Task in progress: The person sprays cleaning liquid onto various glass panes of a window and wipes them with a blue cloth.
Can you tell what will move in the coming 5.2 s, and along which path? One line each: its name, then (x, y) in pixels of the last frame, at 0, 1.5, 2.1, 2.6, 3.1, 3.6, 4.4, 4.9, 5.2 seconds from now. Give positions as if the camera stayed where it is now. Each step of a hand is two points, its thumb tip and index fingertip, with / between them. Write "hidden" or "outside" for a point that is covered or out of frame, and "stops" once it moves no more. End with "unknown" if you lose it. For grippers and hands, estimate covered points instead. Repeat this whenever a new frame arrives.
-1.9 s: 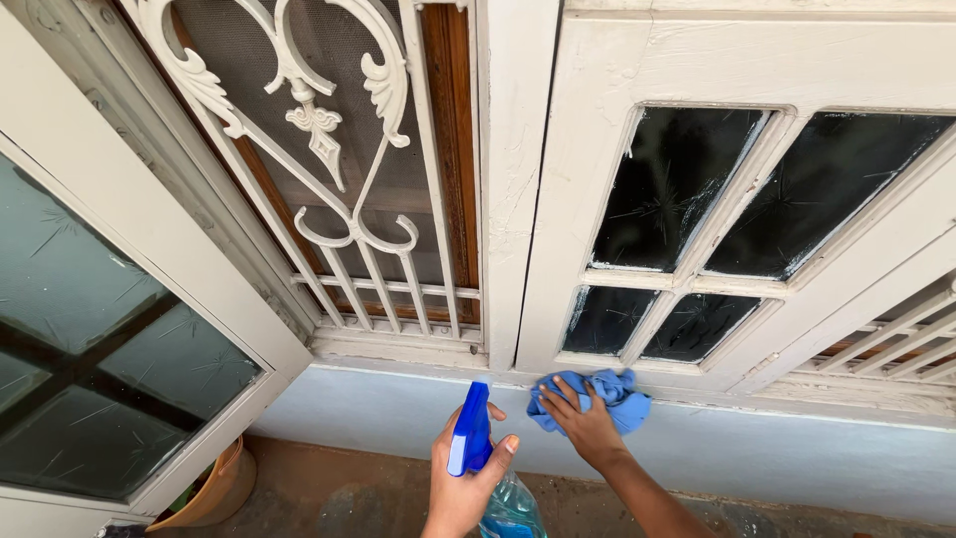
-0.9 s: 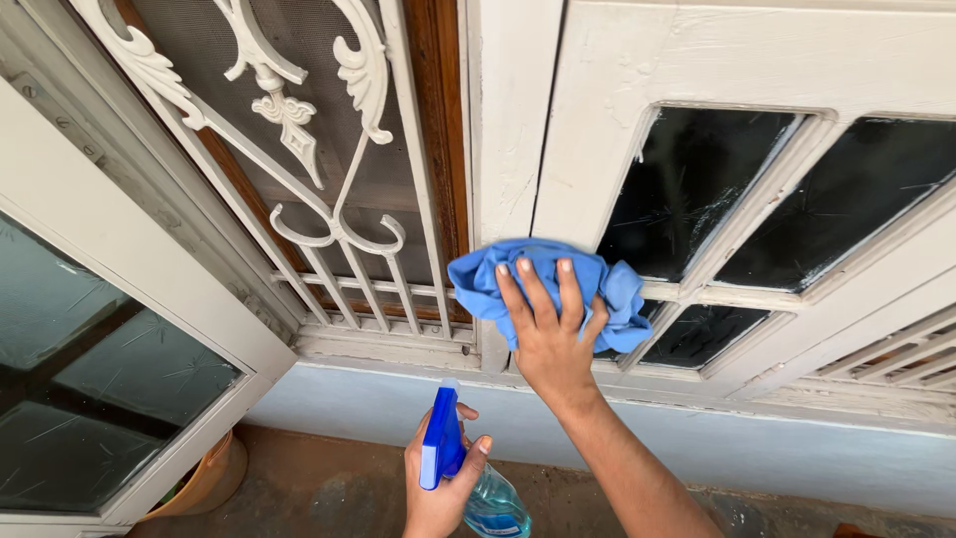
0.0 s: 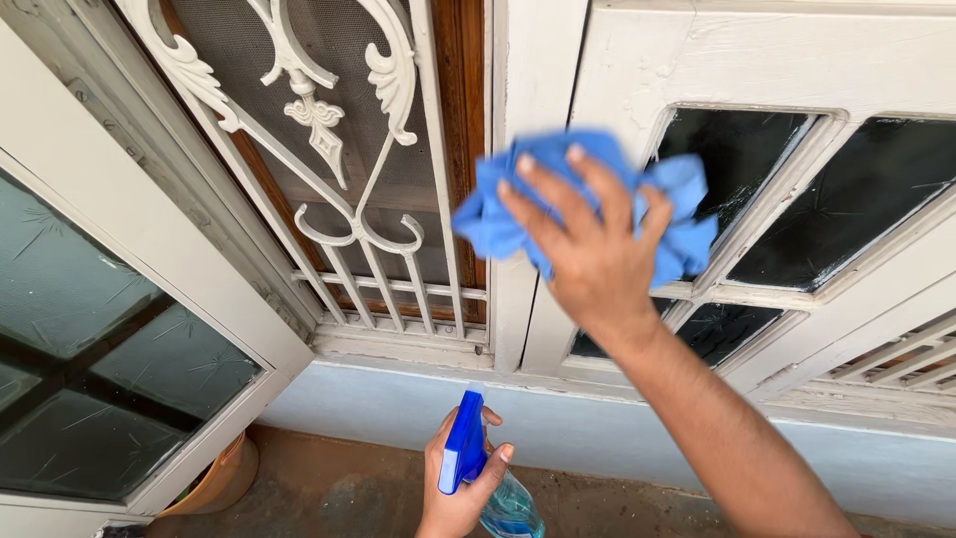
blue cloth: (586, 202) (694, 424) (750, 499) (729, 502) (727, 509) (733, 492) (674, 420) (620, 423) (672, 416)
spray bottle with blue trigger head: (482, 475) (503, 486) (573, 491) (616, 502) (621, 508) (623, 510) (595, 503) (588, 498) (574, 494)
left hand: (514, 446)/(495, 424) (535, 462)/(519, 442) (611, 475)/(591, 458) (662, 494)/(638, 462) (667, 501)/(640, 475) (667, 507)/(633, 490) (631, 493)/(614, 469) (623, 490)/(607, 466) (607, 482)/(591, 460)
right hand: (550, 212)/(508, 191) (681, 442)/(655, 403) (760, 506)/(787, 476) (739, 505)/(763, 476) (736, 512)/(758, 482) (741, 493)/(766, 467) (640, 442)/(652, 393) (596, 444)/(617, 392) (654, 436)/(676, 397)

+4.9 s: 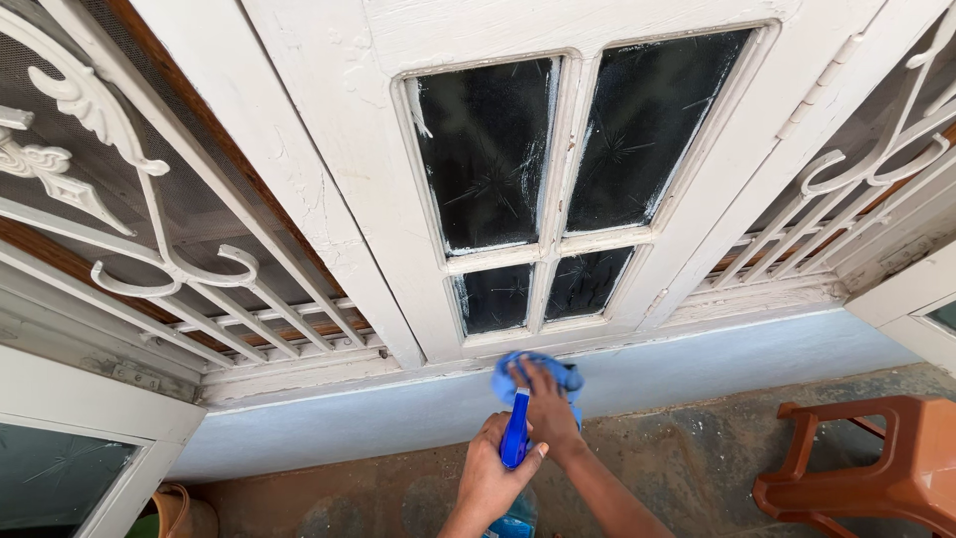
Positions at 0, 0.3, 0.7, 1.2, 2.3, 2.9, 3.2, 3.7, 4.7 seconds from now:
blue cloth: (541, 380) (577, 362) (579, 374) (587, 373) (521, 373) (606, 363) (698, 289) (584, 373) (531, 405)
spray bottle with blue trigger head: (514, 469) (499, 470) (503, 475) (502, 478) (469, 477) (466, 466) (477, 468) (516, 467) (518, 480)
left hand: (543, 450)/(525, 432) (527, 448)/(509, 432) (532, 453)/(513, 437) (531, 455)/(513, 439) (497, 452)/(479, 438) (494, 449)/(476, 436) (507, 449)/(489, 435) (549, 448)/(532, 431) (549, 463)/(531, 440)
right hand: (526, 407)/(530, 352) (568, 385)/(575, 343) (551, 378)/(556, 335) (553, 385)/(562, 339) (501, 391)/(498, 350) (595, 380)/(588, 356) (686, 301)/(731, 280) (580, 368)/(615, 353) (542, 422)/(540, 379)

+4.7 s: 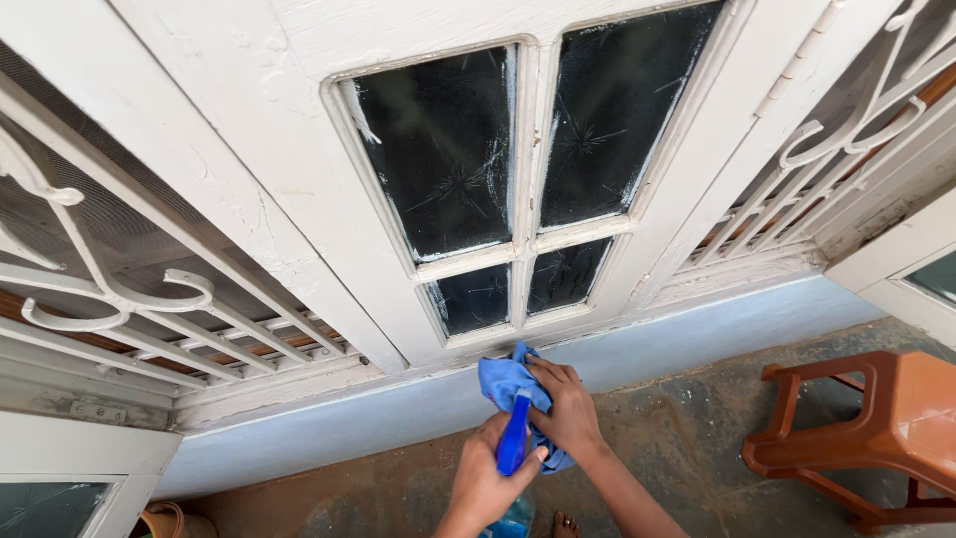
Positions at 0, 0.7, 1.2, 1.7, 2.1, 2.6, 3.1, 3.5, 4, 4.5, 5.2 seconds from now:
blue cloth: (520, 393) (669, 413) (748, 152) (641, 290) (626, 317) (725, 143) (644, 261) outside (655, 269) (801, 54) (609, 325)
spray bottle with blue trigger head: (511, 472) (621, 423) (603, 432) (568, 441) (567, 447) (554, 447) (551, 464) (534, 457) (549, 447) (557, 442) (504, 444)
left hand: (542, 453)/(522, 431) (672, 411)/(645, 383) (642, 412)/(619, 383) (602, 417)/(580, 396) (602, 432)/(580, 409) (590, 435)/(565, 413) (591, 447)/(567, 426) (573, 444)/(549, 425) (585, 432)/(564, 408) (595, 436)/(575, 412) (536, 434)/(518, 415)
right hand: (532, 409)/(527, 366) (670, 419)/(687, 384) (723, 189)/(773, 126) (605, 307)/(629, 282) (609, 317)/(630, 285) (709, 170)/(730, 133) (631, 281)/(642, 247) (776, 29)/outside (634, 283)/(643, 265) (743, 131)/(796, 84) (599, 326)/(637, 322)

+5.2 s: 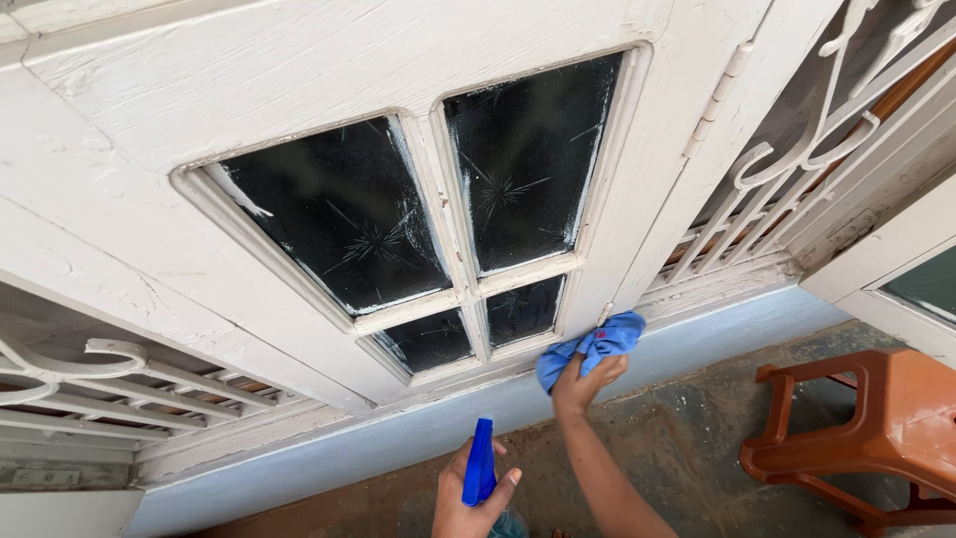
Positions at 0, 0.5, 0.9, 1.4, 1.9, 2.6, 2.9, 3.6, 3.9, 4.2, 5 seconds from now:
blue cloth: (592, 348) (540, 378) (498, 381) (538, 372) (405, 451) (414, 421) (296, 354) (444, 415) (476, 436) (476, 444) (378, 412)
spray bottle with blue trigger head: (487, 487) (438, 524) outside outside outside (348, 532) (350, 527) outside outside outside outside
left hand: (519, 474)/(500, 454) (467, 505)/(448, 484) (431, 528)/(413, 506) (408, 529)/(390, 510) (420, 530)/(403, 510) (378, 515)/(362, 497) (379, 507)/(364, 491) (392, 521)/(373, 507) (406, 535)/(383, 530) outside/(375, 535) (379, 530)/(356, 515)
right hand: (582, 350)/(620, 343) (542, 369)/(571, 356) (489, 381)/(525, 366) (547, 400)/(519, 371) (426, 478)/(401, 447) (422, 446)/(392, 435) (294, 372)/(275, 356) (432, 439)/(413, 431) (490, 448)/(456, 438) (495, 452)/(468, 427) (389, 435)/(360, 432)

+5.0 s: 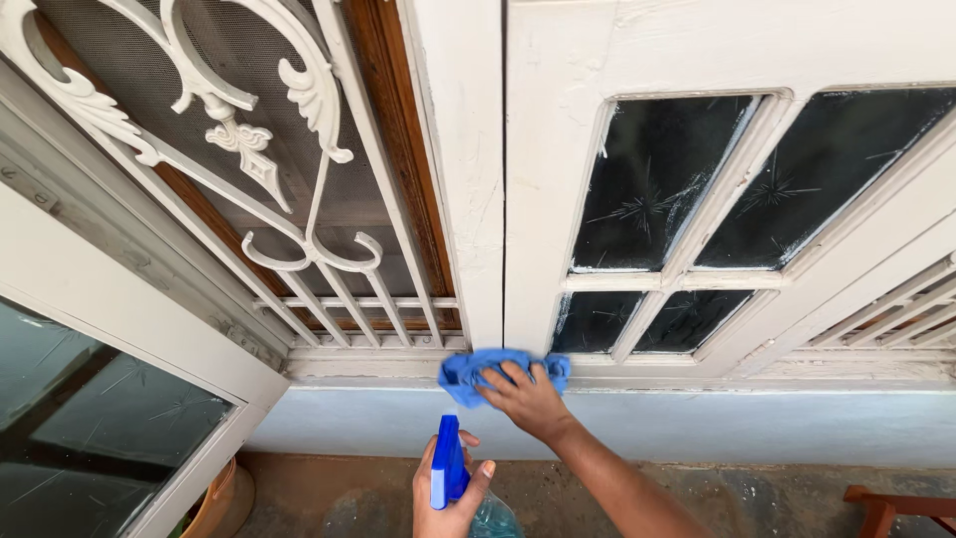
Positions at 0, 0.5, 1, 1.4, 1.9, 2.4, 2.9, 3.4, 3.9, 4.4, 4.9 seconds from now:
blue cloth: (497, 374) (643, 391) (594, 384) (596, 332) (590, 337) (586, 346) (595, 299) (800, 218) (828, 205) (826, 197) (759, 277)
spray bottle with blue trigger head: (465, 487) (455, 468) (489, 472) (501, 473) (501, 470) (502, 479) (501, 477) (512, 476) (538, 488) (539, 493) (529, 486)
left hand: (491, 468)/(473, 448) (487, 461)/(470, 440) (522, 468)/(506, 446) (535, 470)/(521, 446) (536, 471)/(522, 448) (538, 474)/(523, 450) (535, 475)/(520, 453) (547, 479)/(533, 456) (574, 490)/(560, 463) (574, 496)/(560, 468) (564, 486)/(550, 462)
right hand: (500, 397)/(478, 385) (641, 410)/(616, 397) (603, 393)/(604, 367) (581, 350)/(584, 317) (594, 359)/(602, 321) (596, 361)/(598, 324) (595, 310)/(600, 267) (771, 247)/(783, 210) (805, 209)/(833, 167) (813, 237)/(846, 169) (775, 277)/(775, 241)

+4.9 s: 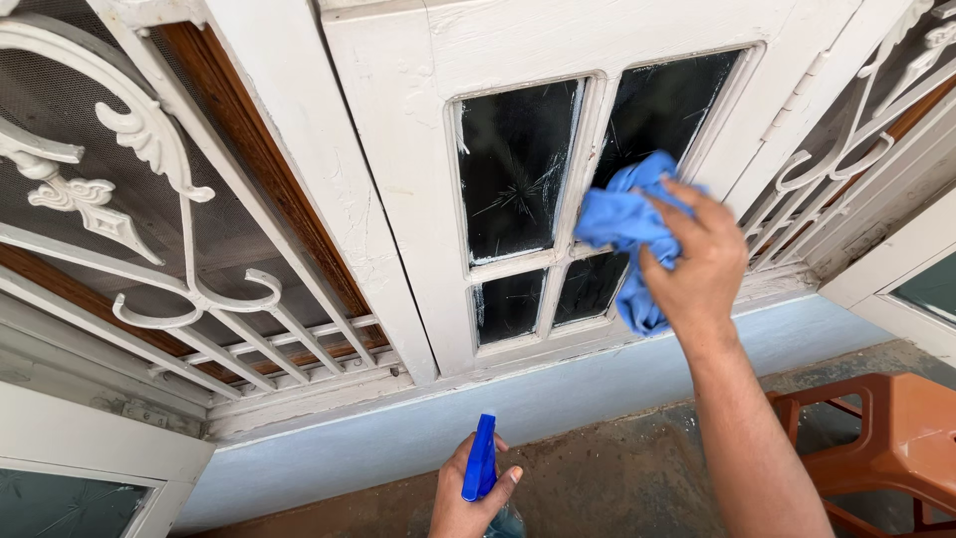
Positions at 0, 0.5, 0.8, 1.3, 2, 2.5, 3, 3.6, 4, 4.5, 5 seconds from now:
blue cloth: (635, 232) (631, 232) (686, 237) (582, 357) (543, 338) (519, 360) (515, 337) (518, 347) (499, 372) (408, 370) (280, 232)
spray bottle with blue trigger head: (487, 483) (482, 479) (475, 474) (479, 483) (466, 493) outside outside outside (336, 487) (264, 518) (288, 495)
left hand: (519, 472)/(502, 453) (511, 467)/(493, 447) (505, 464)/(488, 445) (511, 469)/(493, 449) (496, 468)/(478, 451) (444, 500)/(422, 488) outside (429, 511)/(401, 499) (360, 444)/(336, 434) (303, 482)/(286, 462) (318, 455)/(295, 433)
right hand: (647, 228)/(639, 196) (609, 252)/(605, 237) (677, 251)/(703, 238) (582, 362)/(575, 330) (530, 353)/(521, 326) (514, 379)/(500, 351) (500, 359)/(492, 329) (502, 371)/(489, 342) (492, 383)/(495, 349) (420, 373)/(425, 340) (287, 268)/(249, 218)

